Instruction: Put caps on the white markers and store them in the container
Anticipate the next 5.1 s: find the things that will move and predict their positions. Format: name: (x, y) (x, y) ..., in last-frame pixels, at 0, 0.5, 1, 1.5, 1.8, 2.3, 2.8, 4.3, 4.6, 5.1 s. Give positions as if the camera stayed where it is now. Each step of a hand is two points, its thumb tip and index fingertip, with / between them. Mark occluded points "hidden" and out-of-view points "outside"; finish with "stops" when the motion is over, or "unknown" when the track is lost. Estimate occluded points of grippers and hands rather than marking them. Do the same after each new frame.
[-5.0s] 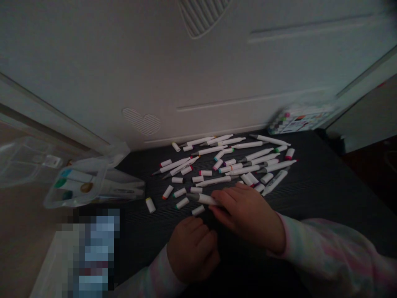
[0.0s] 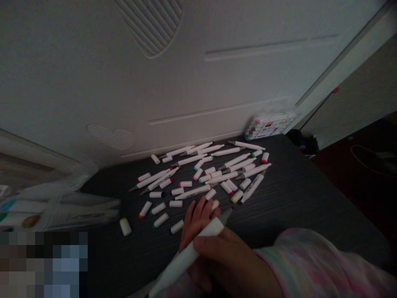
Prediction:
white marker with dark tip: (187, 257) (211, 216) (210, 203) (206, 220) (204, 224) (201, 224) (206, 243) (199, 219) (198, 220) (205, 214)
left hand: (215, 225)/(221, 211) (212, 239)/(217, 224) (198, 249)/(201, 250) (152, 222)/(159, 221) (152, 214)/(156, 207) (155, 213)/(160, 204) (144, 212)/(147, 205) (150, 193)/(151, 186) (149, 191)/(152, 185) (129, 173)/(130, 165)
right hand: (193, 236)/(185, 248) (215, 205)/(205, 214) (209, 189)/(207, 203) (194, 208)/(201, 220) (192, 214)/(198, 226) (188, 214)/(195, 227) (214, 238)/(207, 241) (205, 218)/(201, 218) (205, 222)/(202, 223) (236, 178)/(231, 172)

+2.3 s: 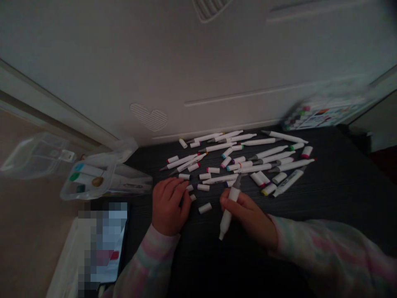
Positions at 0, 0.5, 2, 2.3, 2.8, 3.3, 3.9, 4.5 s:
white marker with dark tip: (230, 209) (233, 226) (227, 204) (226, 205) (235, 200) stops
white marker with yellow-orange tip: (207, 137) (207, 137) (207, 137) (207, 137) (207, 137) (207, 137) (213, 134) (148, 106)
left hand: (185, 192)/(189, 184) (175, 190)/(178, 184) (180, 174)/(180, 167) (179, 171)/(181, 167) (169, 150)/(168, 144) (201, 133)/(200, 134) (206, 139)/(204, 140) (163, 137)/(166, 120)
right hand: (220, 197)/(225, 210) (244, 223)/(236, 225) (234, 203)/(229, 203) (235, 207)/(230, 208) (286, 167)/(276, 160) outside/(383, 111) unknown

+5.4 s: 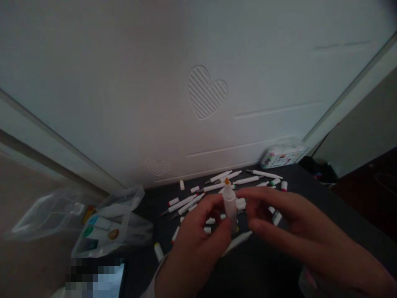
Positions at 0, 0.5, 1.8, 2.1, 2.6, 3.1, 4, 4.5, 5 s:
white marker with yellow-orange tip: (230, 205) (246, 198) (245, 191) (251, 195) (251, 196) (249, 197) (249, 199) (248, 195) (233, 219)
left hand: (232, 217)/(239, 201) (240, 213)/(240, 196) (232, 212)/(232, 200) (229, 213)/(233, 202) (230, 216)/(235, 204) (230, 215)/(231, 195) (232, 217)/(233, 193) (230, 218)/(226, 193) (244, 230)/(241, 222)
right hand: (247, 222)/(231, 196) (241, 199)/(242, 198) (240, 203)/(230, 186) (235, 214)/(225, 195) (236, 216)/(226, 197) (236, 216)/(224, 199) (235, 220)/(225, 201) (237, 212)/(233, 204) (233, 253)/(228, 243)

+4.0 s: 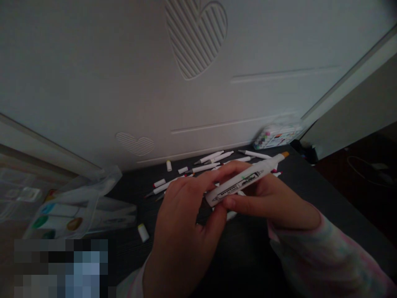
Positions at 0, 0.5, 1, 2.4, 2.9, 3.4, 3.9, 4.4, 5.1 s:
white marker with yellow-orange tip: (242, 180) (241, 176) (221, 203) (223, 183) (229, 185) (231, 183) (259, 151) (272, 140) (276, 138)
white cap with yellow end: (223, 209) (223, 209) (223, 209) (223, 209) (223, 209) (223, 209) (223, 209) (225, 206) (229, 202)
left hand: (220, 201)/(223, 174) (218, 203)/(214, 174) (233, 216)/(231, 207) (221, 194)/(207, 179) (222, 195)/(212, 182) (225, 195)/(213, 182) (226, 188)/(221, 177) (219, 207)/(221, 212) (221, 205)/(230, 200)
right hand: (223, 206)/(213, 183) (227, 197)/(222, 187) (218, 239)/(214, 227) (235, 188)/(217, 174) (225, 199)/(222, 178) (227, 198)/(223, 177) (254, 158)/(251, 147) (271, 139)/(276, 152) (279, 135)/(280, 148)

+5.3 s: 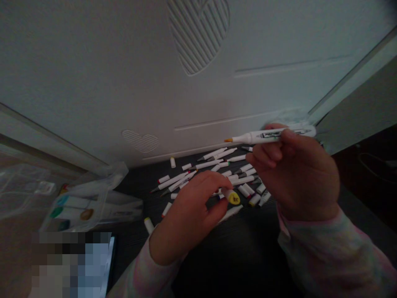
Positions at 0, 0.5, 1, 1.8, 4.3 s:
white marker with yellow-orange tip: (277, 134) (273, 138) (259, 158) (263, 162) (303, 220)
white cap with yellow end: (231, 197) (188, 162) (183, 164) (183, 167) (242, 240)
left hand: (224, 199)/(232, 192) (200, 169)/(189, 152) (187, 160)/(187, 161) (185, 160)/(189, 162) (298, 256)/(272, 217)
right hand: (280, 131)/(278, 133) (278, 136)/(276, 138) (248, 163)/(245, 154) (247, 167)/(244, 156) (333, 203)/(313, 226)

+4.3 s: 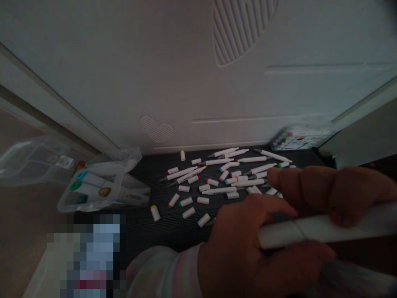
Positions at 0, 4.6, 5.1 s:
white marker with yellow-orange tip: (341, 226) hidden (314, 220)

